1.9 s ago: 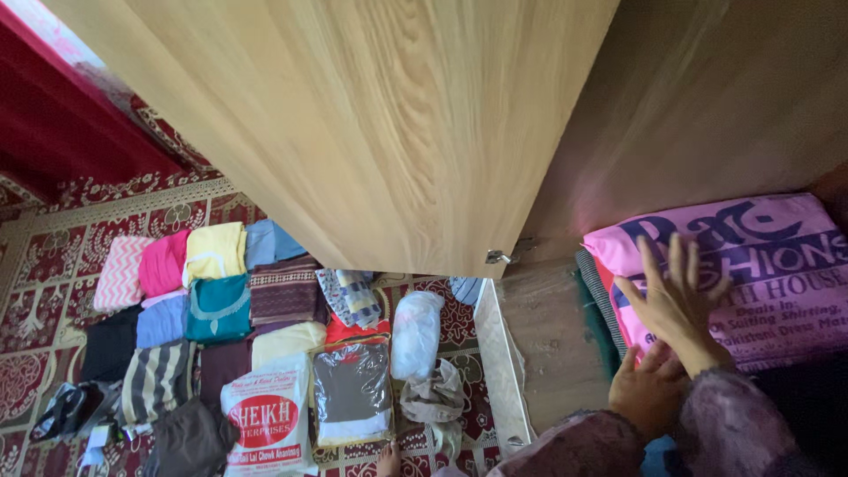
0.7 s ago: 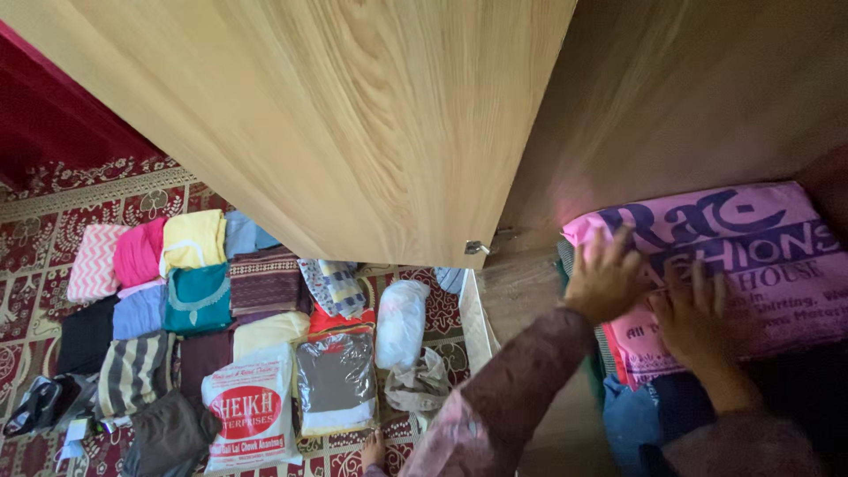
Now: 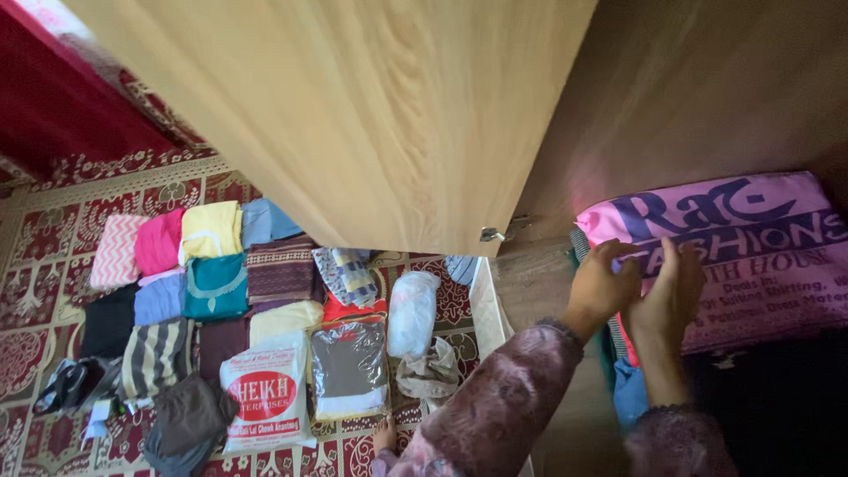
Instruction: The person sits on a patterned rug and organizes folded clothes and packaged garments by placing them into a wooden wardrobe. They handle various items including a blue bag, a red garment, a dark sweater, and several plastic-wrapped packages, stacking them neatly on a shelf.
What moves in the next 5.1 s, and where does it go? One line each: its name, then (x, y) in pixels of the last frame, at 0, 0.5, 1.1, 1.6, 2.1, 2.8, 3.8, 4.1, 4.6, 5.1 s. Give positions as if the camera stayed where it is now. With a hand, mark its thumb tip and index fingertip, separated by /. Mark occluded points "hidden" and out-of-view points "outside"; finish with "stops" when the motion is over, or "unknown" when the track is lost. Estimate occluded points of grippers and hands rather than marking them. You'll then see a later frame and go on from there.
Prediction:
white and red Sheikh Enterprises plastic bag: (266, 395) (266, 395) (266, 395) (266, 395) (266, 395) (286, 348) (141, 308) (38, 332) outside outside
left hand: (635, 259)/(633, 247) (478, 266)/(493, 254) (265, 313)/(277, 299) (204, 337)/(215, 324) (230, 358)/(238, 349) (289, 384)/(293, 379) (69, 360)/(94, 348) outside outside outside
right hand: (631, 269)/(669, 240) (513, 272)/(527, 252) (244, 305)/(251, 284) (193, 303)/(194, 294) (246, 324)/(248, 318) (308, 335)/(314, 335) (224, 281)/(227, 277) (192, 277)/(204, 257) (119, 251)/(161, 226) (179, 230)/(220, 177)

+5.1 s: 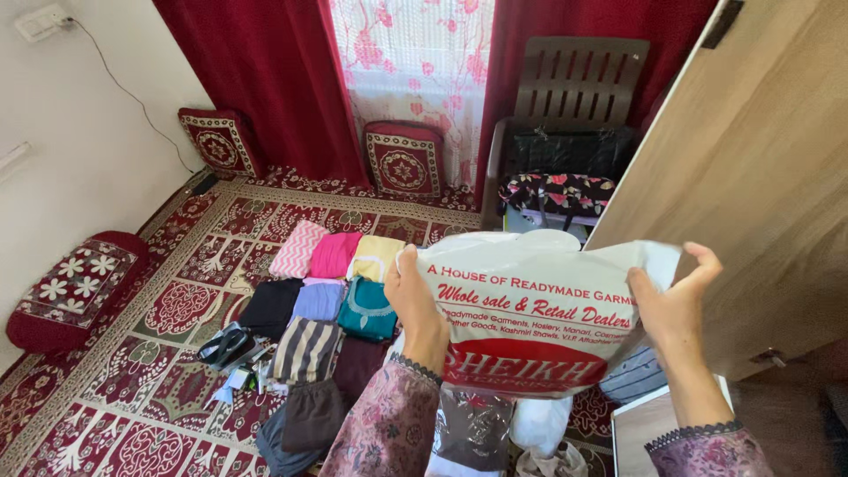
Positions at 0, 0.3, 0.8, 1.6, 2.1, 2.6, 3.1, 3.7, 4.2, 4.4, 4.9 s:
white and red Sheikh Enterprises plastic bag: (530, 318) (527, 317) (540, 333) outside outside outside outside outside outside outside outside
left hand: (408, 247)/(417, 255) (413, 238)/(424, 249) (425, 221)/(438, 233) (718, 420)/(721, 365) outside (805, 389)/(822, 392) (752, 355)/(764, 360) outside outside outside outside
right hand: (636, 270)/(690, 244) (628, 325)/(629, 304) (654, 361)/(657, 353) outside outside outside outside outside outside outside outside

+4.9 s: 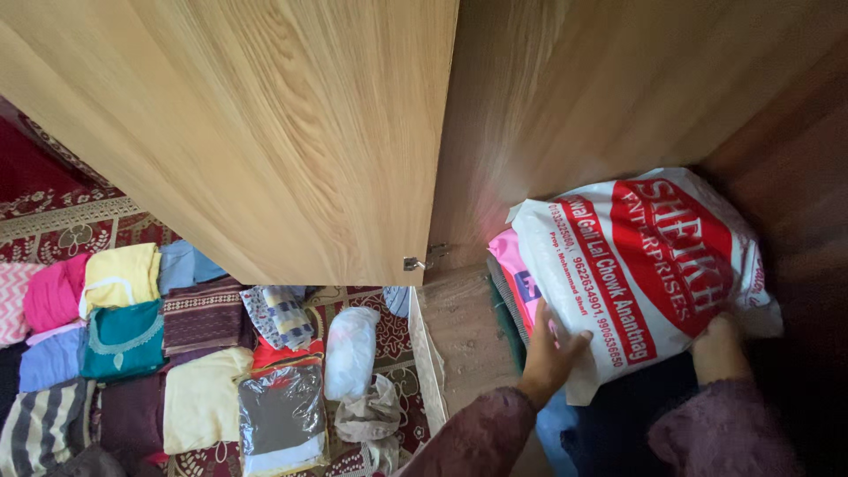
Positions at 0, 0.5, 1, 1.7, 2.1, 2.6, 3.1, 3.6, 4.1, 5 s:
white and red Sheikh Enterprises plastic bag: (643, 272) (633, 262) (625, 253) (614, 240) (623, 270) (620, 273) (618, 260) (629, 252) stops
left hand: (589, 336)/(561, 297) (617, 384)/(618, 327) (627, 395)/(624, 335) (611, 365)/(616, 328) (576, 249)/(571, 215) (584, 257)/(565, 220) (588, 279)/(570, 231) (597, 277)/(572, 228) (631, 341)/(601, 264) (630, 328)/(603, 256)
right hand: (728, 294)/(720, 295) (655, 237)/(689, 222) (642, 231)/(667, 211) (545, 226)/(554, 199) (610, 261)/(622, 233) (605, 258)/(618, 228) (608, 265)/(622, 231) (627, 297)/(633, 283) (641, 255)/(647, 229) (679, 232)/(686, 228)

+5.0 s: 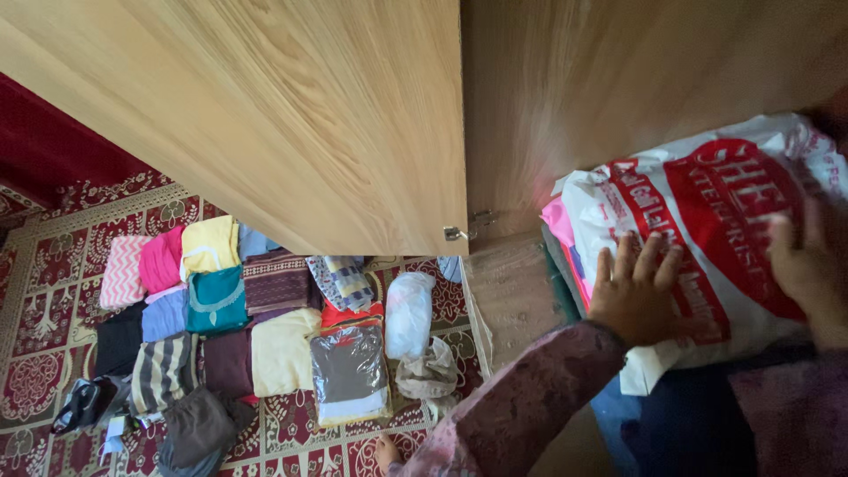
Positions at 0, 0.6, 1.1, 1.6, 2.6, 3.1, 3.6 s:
white and red Sheikh Enterprises plastic bag: (702, 242) (713, 234) (681, 273) (681, 273) hidden hidden hidden
left hand: (703, 326)/(674, 242) (696, 322)/(682, 264) (610, 332)/(614, 315) (411, 304)/(427, 281) outside outside outside
right hand: (778, 216)/(788, 211) (801, 250)/(819, 235) (612, 320)/(618, 295) (441, 293)/(441, 269) outside outside outside

